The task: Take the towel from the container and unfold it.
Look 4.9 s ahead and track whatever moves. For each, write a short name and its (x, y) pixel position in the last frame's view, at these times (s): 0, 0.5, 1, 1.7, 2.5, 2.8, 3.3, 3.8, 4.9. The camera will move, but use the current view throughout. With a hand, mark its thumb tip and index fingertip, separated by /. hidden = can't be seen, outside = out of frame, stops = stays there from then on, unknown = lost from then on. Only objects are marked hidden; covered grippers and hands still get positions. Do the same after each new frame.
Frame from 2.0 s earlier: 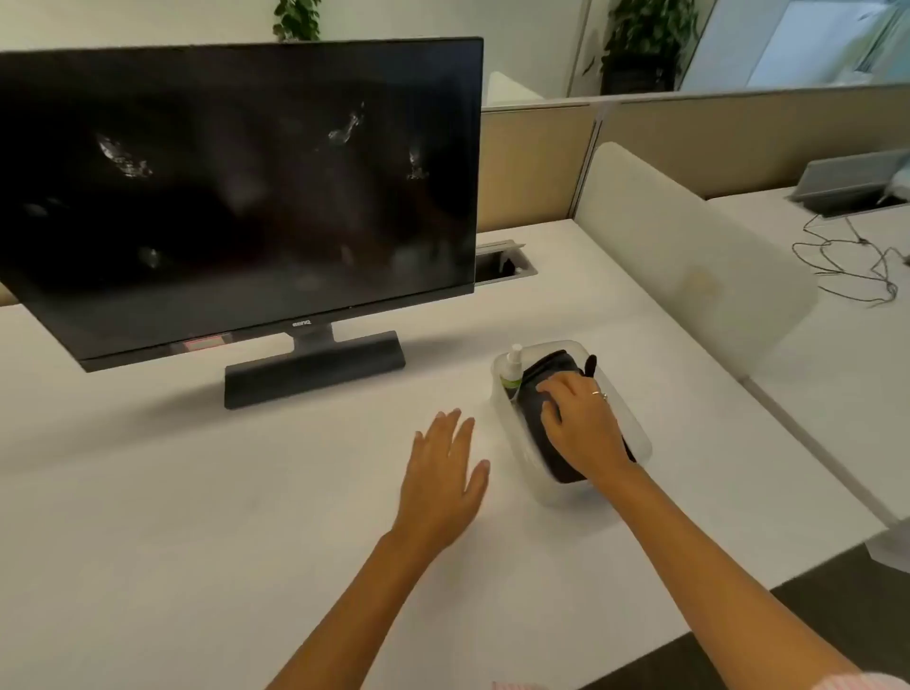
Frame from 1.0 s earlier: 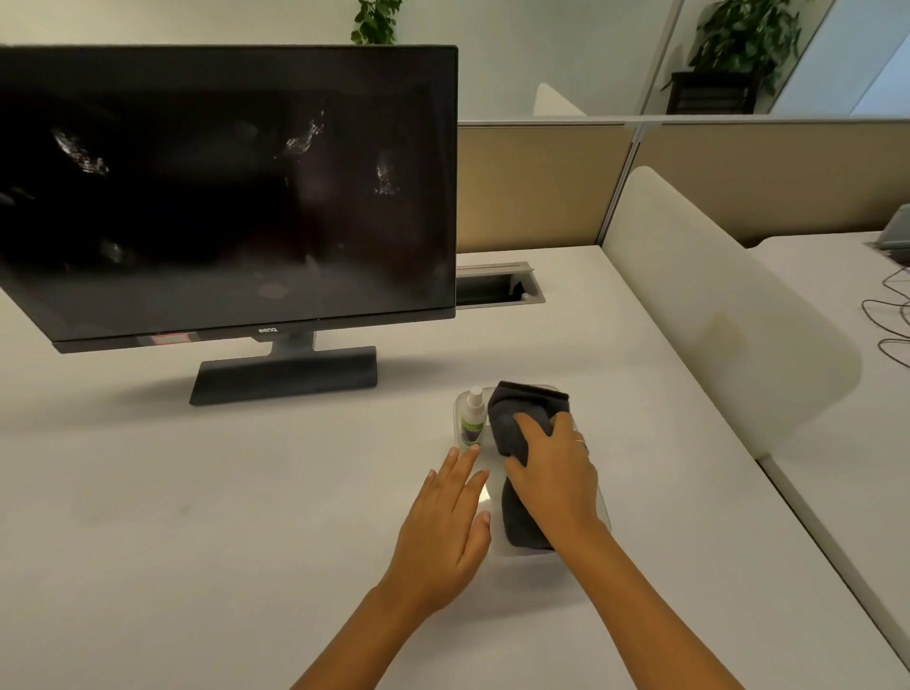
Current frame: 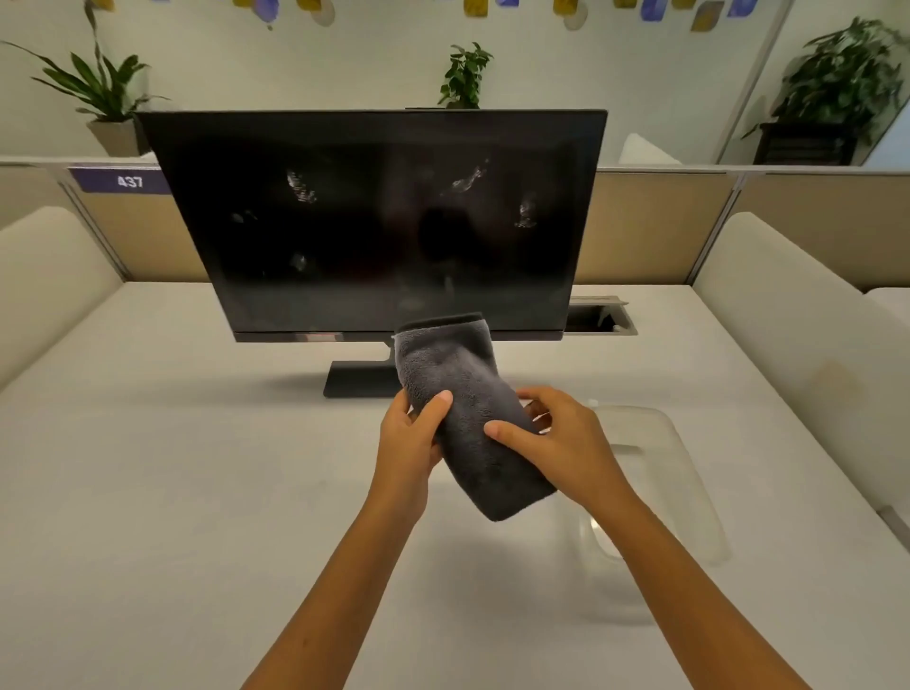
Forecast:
dark gray towel with green lining: (469, 415) (341, 444) (309, 470) (338, 399) (377, 519) (381, 522) (379, 523) (378, 524) (338, 458)
left hand: (448, 392)/(437, 378) (319, 431)/(252, 362) (294, 402)/(307, 395) (288, 379)/(307, 360) (322, 470)/(323, 461) (345, 454)/(336, 451) (315, 452)/(323, 451) (335, 451)/(331, 456) (275, 436)/(270, 442)
right hand: (487, 420)/(509, 391) (372, 415)/(371, 408) (355, 403)/(353, 410) (398, 392)/(396, 383) (425, 473)/(440, 450) (395, 448)/(398, 429) (360, 477)/(356, 471) (355, 449)/(350, 439) (426, 411)/(418, 404)

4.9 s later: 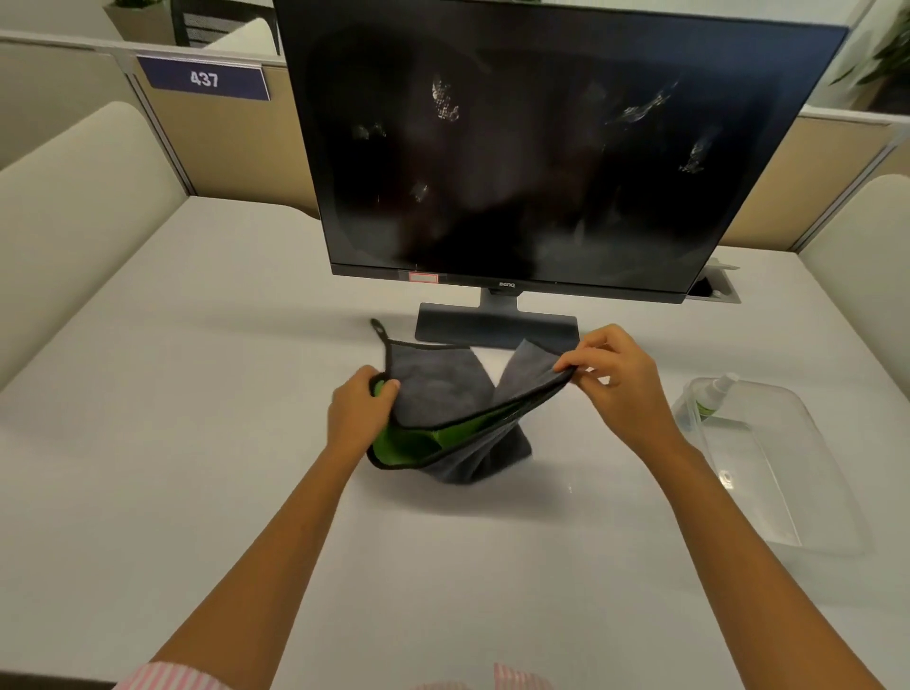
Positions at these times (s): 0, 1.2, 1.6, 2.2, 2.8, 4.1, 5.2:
dark gray towel with green lining: (462, 410) (453, 426) (458, 439) (457, 442) (457, 440) (415, 434) (408, 439)
left hand: (389, 379)/(381, 384) (332, 399)/(325, 408) (318, 458)/(303, 457) (352, 375)/(350, 369) (339, 360)/(324, 366) (376, 380)/(392, 400) (361, 426)/(341, 400)
right hand: (568, 372)/(560, 363) (590, 437)/(600, 426) (595, 464)/(606, 455) (573, 401)/(575, 375) (569, 393)/(587, 387) (400, 419)/(401, 427) (436, 476)/(461, 425)

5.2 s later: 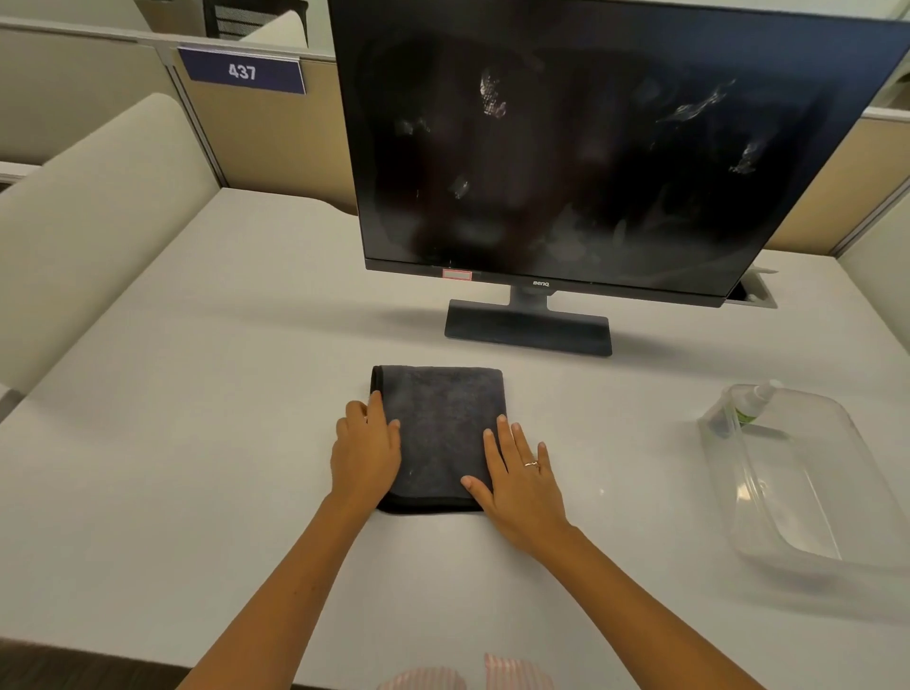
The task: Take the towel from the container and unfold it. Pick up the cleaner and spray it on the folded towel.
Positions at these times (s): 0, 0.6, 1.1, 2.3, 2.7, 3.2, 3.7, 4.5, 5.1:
dark gray towel with green lining: (438, 435) (533, 469) stops
small white spray bottle with green label: (754, 403) (754, 403) (750, 415) (646, 388) (622, 404) (627, 446) (604, 452) (576, 448) (573, 442)
left hand: (394, 421)/(374, 394) (492, 456)/(475, 420) (548, 465)/(521, 419) (535, 467)/(518, 422) (537, 467)/(519, 424) (534, 468)/(518, 425) (534, 466)/(518, 425) (516, 463)/(504, 425) (511, 463)/(502, 424)
right hand: (468, 474)/(492, 424) (563, 502)/(589, 458) (739, 408)/(755, 389) (694, 340)/(677, 340) (660, 353)/(625, 353) (656, 388)/(619, 391) (624, 412)/(599, 401) (573, 464)/(567, 410) (569, 454)/(561, 406)

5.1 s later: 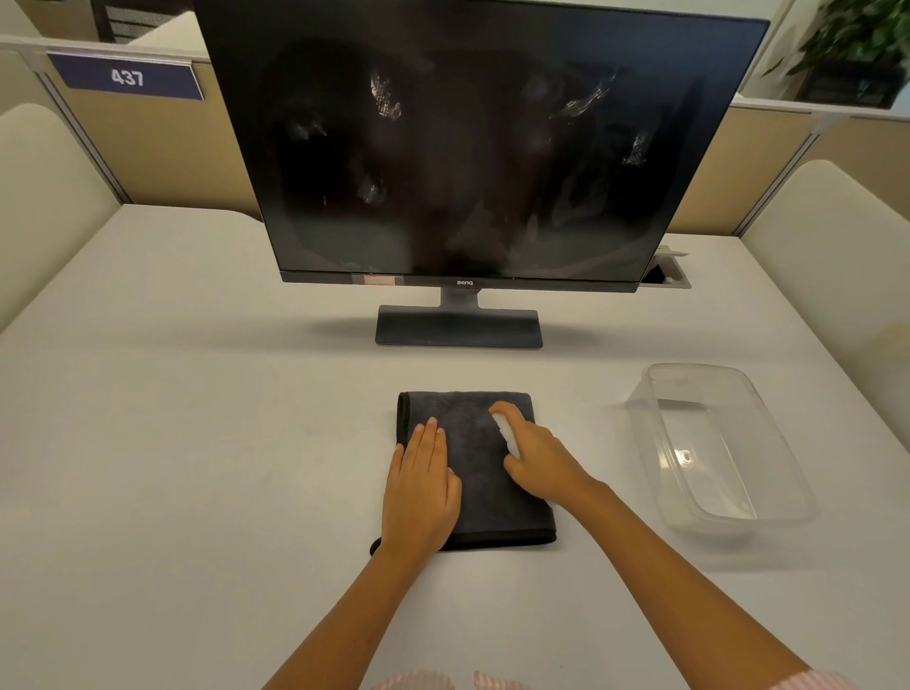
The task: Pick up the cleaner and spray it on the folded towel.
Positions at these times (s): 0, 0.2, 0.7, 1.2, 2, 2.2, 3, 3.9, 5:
small white spray bottle with green label: (509, 437) (497, 424) (533, 400) (525, 420) (556, 453) (561, 453) (495, 399) (601, 418) (611, 400)
right hand: (504, 449)/(493, 402) (493, 430)/(483, 394) (522, 415)/(521, 375) (519, 430)/(513, 394) (541, 467)/(542, 423) (548, 467)/(547, 423) (487, 407)/(487, 373) (585, 387)/(602, 381) (633, 385)/(618, 369)

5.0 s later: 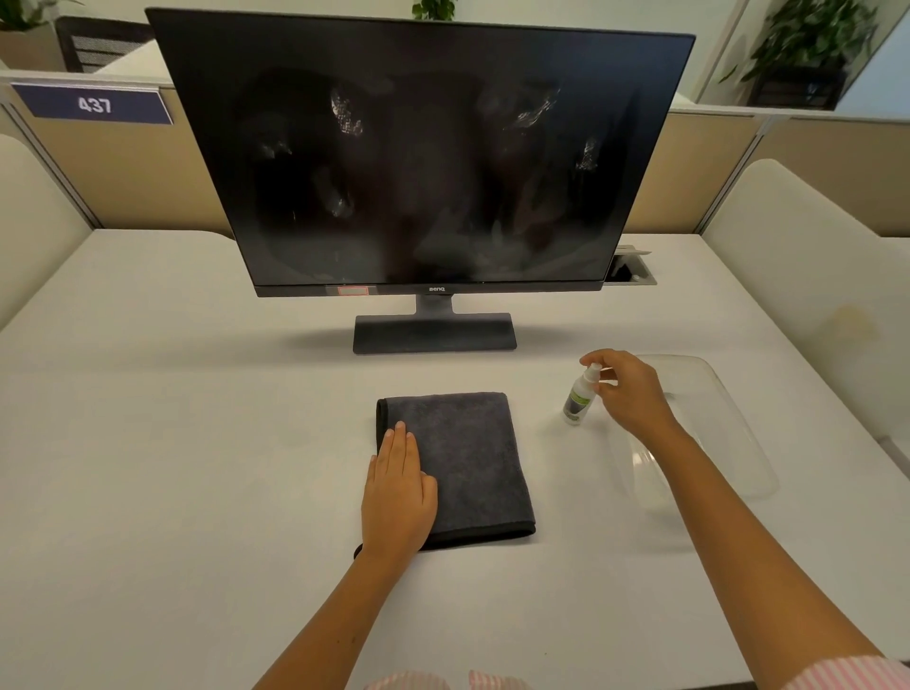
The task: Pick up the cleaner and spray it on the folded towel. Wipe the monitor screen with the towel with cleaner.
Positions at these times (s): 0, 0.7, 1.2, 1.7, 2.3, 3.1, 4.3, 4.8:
dark gray towel with green lining: (451, 468) (451, 468) (452, 468) (458, 463) (404, 368) (320, 182) (288, 196) (255, 138)
left hand: (421, 466)/(404, 427) (421, 468)/(404, 428) (421, 466)/(403, 426) (415, 464)/(401, 425) (272, 309)/(246, 279) (195, 157)/(206, 146) (186, 151)/(209, 139) (182, 154)/(197, 137)
right hand: (600, 377)/(585, 363) (565, 386)/(554, 371) (503, 438)/(512, 447) (492, 422)/(495, 420) (417, 315)/(431, 311) (312, 119)/(341, 103) (242, 210)/(232, 155) (206, 142)/(188, 73)

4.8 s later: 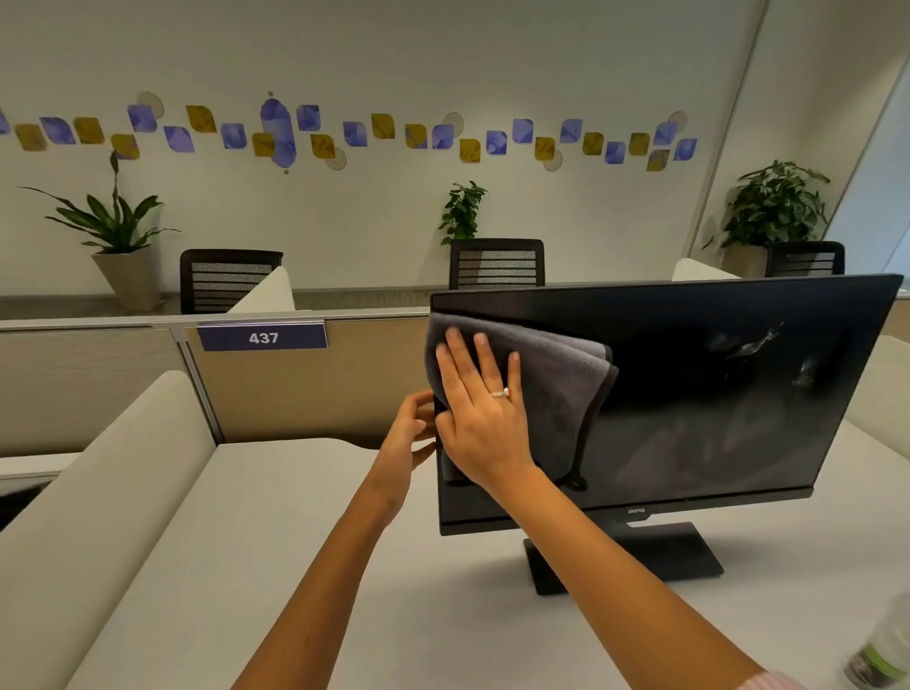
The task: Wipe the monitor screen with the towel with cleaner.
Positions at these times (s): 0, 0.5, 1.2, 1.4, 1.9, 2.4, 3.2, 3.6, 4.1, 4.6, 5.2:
dark gray towel with green lining: (522, 398) (514, 410) (514, 392) (514, 380) (661, 364) (631, 368) (686, 361) (810, 362) (866, 365) (783, 365) (874, 362)
left hand: (425, 410)/(443, 394) (418, 407)/(439, 393) (422, 410)/(439, 395) (423, 411)/(438, 395) (440, 407)/(434, 386) (448, 412)/(431, 387) (552, 333)/(524, 277) (674, 303)/(646, 268) (674, 313)/(651, 279) stops
right hand: (445, 395)/(447, 341) (438, 407)/(438, 359) (438, 379)/(442, 329) (447, 370)/(442, 314) (613, 359)/(629, 299) (557, 365)/(563, 305) (625, 356)/(634, 303) (760, 345)/(777, 293) (798, 332)/(855, 288) (703, 364)/(724, 304) (831, 326)/(890, 285)

